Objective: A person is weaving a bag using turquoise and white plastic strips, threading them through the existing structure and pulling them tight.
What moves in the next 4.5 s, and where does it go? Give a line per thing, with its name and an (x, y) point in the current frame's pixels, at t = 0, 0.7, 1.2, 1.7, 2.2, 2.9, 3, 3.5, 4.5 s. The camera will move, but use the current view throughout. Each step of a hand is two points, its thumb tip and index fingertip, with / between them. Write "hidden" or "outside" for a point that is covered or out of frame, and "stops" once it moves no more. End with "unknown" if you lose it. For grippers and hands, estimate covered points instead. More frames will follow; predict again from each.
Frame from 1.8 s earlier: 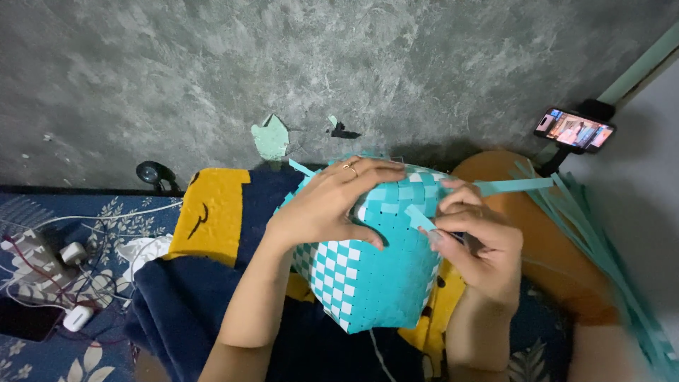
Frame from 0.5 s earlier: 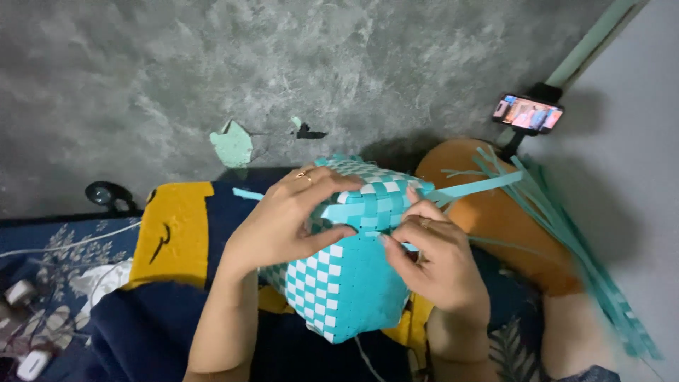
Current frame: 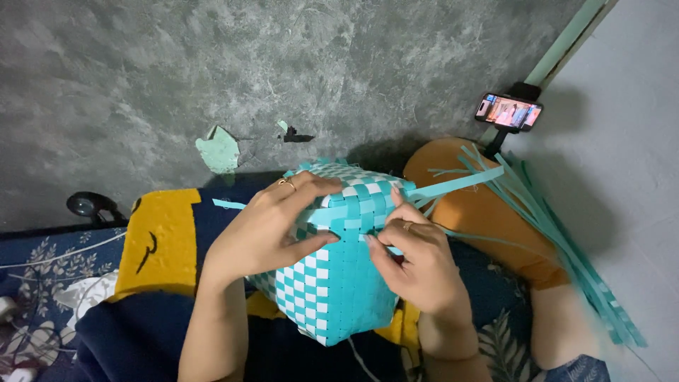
turquoise and white woven bag: (337, 255) (341, 251) (337, 255) (334, 248) (343, 249) (342, 247) (341, 246) (335, 241) (327, 245)
turquoise plastic strip: (390, 249) (376, 242) (424, 206) (419, 200) (371, 241) (366, 238) (362, 238) (317, 256) (363, 200)
left hand: (337, 239)/(343, 191) (333, 233)/(339, 183) (333, 241)/(338, 192) (331, 225)/(330, 182) (339, 232)/(338, 184) (350, 245)/(317, 240) (351, 241)/(326, 238) (287, 296)/(279, 301) (334, 250)/(311, 165)
right hand: (366, 238)/(387, 255) (362, 243)/(365, 240) (350, 230)/(352, 237) (318, 257)/(339, 230) (378, 253)/(380, 249) (356, 253)/(370, 237) (355, 252)/(369, 237) (336, 252)/(365, 244) (384, 234)/(398, 165)

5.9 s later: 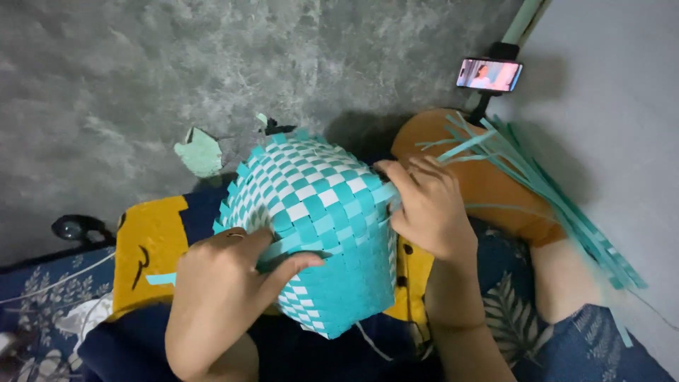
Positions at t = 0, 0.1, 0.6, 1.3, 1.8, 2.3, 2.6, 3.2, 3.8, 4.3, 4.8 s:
turquoise and white woven bag: (318, 233) (318, 236) (319, 239) (318, 220) (320, 197) (298, 227) (308, 250) (307, 250) (303, 246) (302, 248) (307, 244)
turquoise plastic strip: (345, 244) (344, 241) (345, 250) (332, 238) (327, 264) (320, 225) (374, 212) (334, 185) (336, 182) (342, 190) (349, 190)
turquoise plastic strip: (496, 207) (496, 207) (496, 207) (496, 207) (496, 207) (496, 207) (497, 207) (497, 208) (512, 192) (535, 212) (491, 212)
left hand: (317, 262)/(253, 276) (316, 257)/(256, 271) (316, 269)/(257, 278) (267, 233)/(229, 227) (258, 251)/(227, 229) (296, 233)/(227, 189) (350, 220)/(313, 159) (318, 194)/(272, 145) (321, 193)/(275, 143) (329, 197)/(284, 147) (337, 198)/(295, 146)
right hand: (410, 193)/(381, 166) (405, 196)/(384, 167) (401, 202)/(382, 172) (379, 201)/(382, 179) (415, 185)/(418, 164) (375, 190)/(349, 161) (384, 214)/(383, 160) (432, 190)/(436, 188) (447, 173)/(436, 175) (446, 159)/(440, 153) (406, 204)/(400, 194)

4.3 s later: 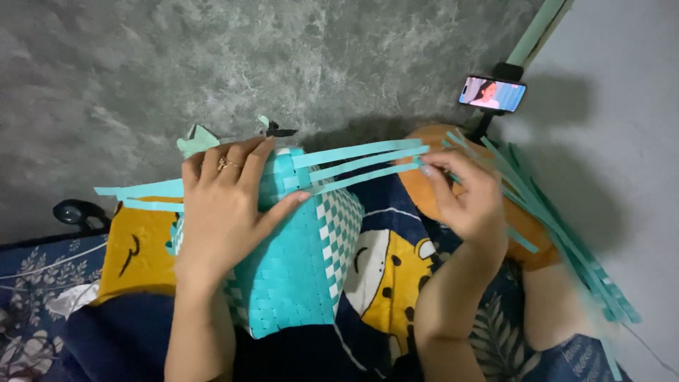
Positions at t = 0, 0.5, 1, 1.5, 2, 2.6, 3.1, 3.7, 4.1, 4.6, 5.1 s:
turquoise and white woven bag: (278, 242) (283, 239) (285, 239) (277, 245) (275, 248) (273, 255) stops
turquoise plastic strip: (321, 190) (329, 191) (329, 201) (320, 216) (322, 215) (325, 217) (324, 218) (312, 221) (317, 219) (321, 208) (328, 213)
turquoise plastic strip: (504, 226) (459, 222) (455, 241) (389, 229) (434, 239) (455, 264) (435, 238) (339, 224) (329, 235) (307, 240) (312, 248)
left hand: (308, 196)/(270, 145) (316, 197)/(281, 144) (322, 214)/(289, 151) (308, 260)/(280, 162) (311, 256)/(287, 163) (316, 257)/(287, 163) (315, 263)/(291, 168) (292, 261)/(274, 169) (308, 250)/(289, 166) (297, 242)/(274, 158) (307, 247)/(286, 162)
right hand: (427, 169)/(422, 164) (383, 208)/(377, 198) (365, 204)/(356, 198) (354, 221)/(347, 217) (330, 225)/(332, 225) (348, 226)/(351, 232) (334, 232)/(342, 240) (336, 232)/(338, 229) (322, 240)/(326, 225) (310, 317)/(306, 309) (310, 293)/(309, 296)

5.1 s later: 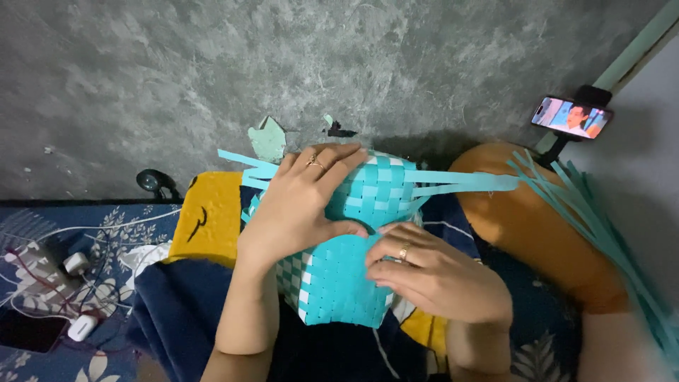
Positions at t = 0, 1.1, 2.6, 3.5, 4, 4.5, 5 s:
turquoise plastic strip: (398, 206) (397, 210) (404, 211) (407, 205) (408, 208) (409, 213) (401, 191)
turquoise plastic strip: (377, 237) (401, 230) (400, 228) (397, 223) (397, 224) (410, 229) (402, 210)
left hand: (372, 235)/(366, 152) (373, 237)/(372, 157) (358, 247)/(365, 159) (360, 241)/(366, 156) (363, 242)/(373, 159) (363, 255)/(377, 167) (350, 236)/(355, 143)
right hand: (372, 278)/(371, 280) (390, 281)/(385, 271) (404, 236)/(408, 244) (395, 225)/(420, 244) (394, 228)/(415, 244) (405, 228)/(413, 242) (415, 215)/(416, 215)

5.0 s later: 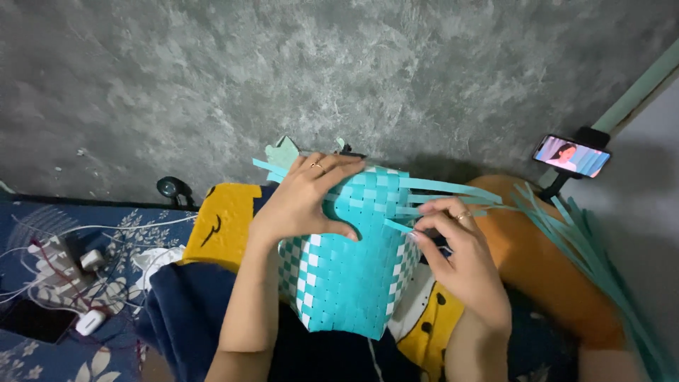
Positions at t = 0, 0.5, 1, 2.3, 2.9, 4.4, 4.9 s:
turquoise plastic strip: (403, 211) (399, 204) (405, 206) (424, 213) (408, 211) (409, 200) (411, 208)
turquoise plastic strip: (403, 228) (398, 216) (391, 216) (334, 238) (380, 224) (382, 220) (396, 237)
left hand: (356, 249)/(366, 167) (357, 243)/(365, 165) (365, 240)/(369, 165) (345, 210)/(381, 168) (356, 246)/(360, 172) (337, 228)/(350, 167) (348, 235)/(359, 176)
right hand: (415, 234)/(416, 234) (408, 216)/(410, 222) (378, 211)/(396, 215) (345, 249)/(346, 223) (387, 226)/(401, 247) (379, 220)/(388, 240) (391, 233)/(398, 259)

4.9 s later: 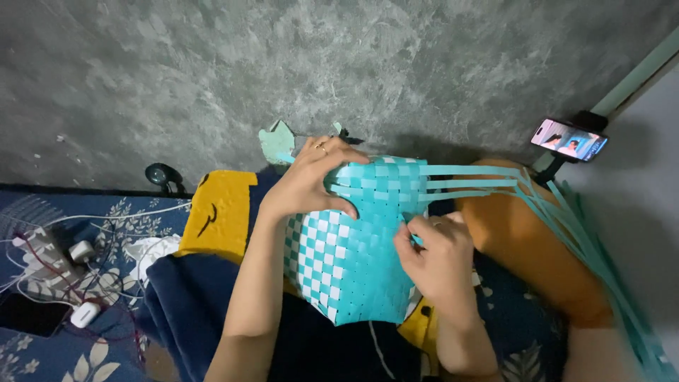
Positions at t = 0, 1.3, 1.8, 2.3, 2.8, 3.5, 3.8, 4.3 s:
turquoise and white woven bag: (355, 240) (372, 255) (367, 247) (362, 248) (381, 248) (387, 243) stops
turquoise plastic strip: (424, 196) (458, 221) (443, 208) (441, 208) (444, 218) (454, 203) (464, 197) (404, 209)
turquoise plastic strip: (408, 225) (398, 229) (419, 222) (418, 233) (418, 245) (415, 227) (396, 215) (421, 233)
left hand: (359, 223)/(372, 163) (373, 242)/(402, 181) (360, 250)/(395, 168) (399, 211)/(407, 164) (412, 183)/(409, 180) (400, 185)/(400, 171) (400, 195)/(401, 168) (361, 191)/(346, 174)
right hand: (404, 221)/(411, 247) (405, 230)/(425, 252) (419, 224)/(433, 248) (388, 221)/(402, 237) (404, 236)/(412, 247) (417, 234)/(425, 236) (393, 219)/(407, 225) (417, 215)/(424, 176)

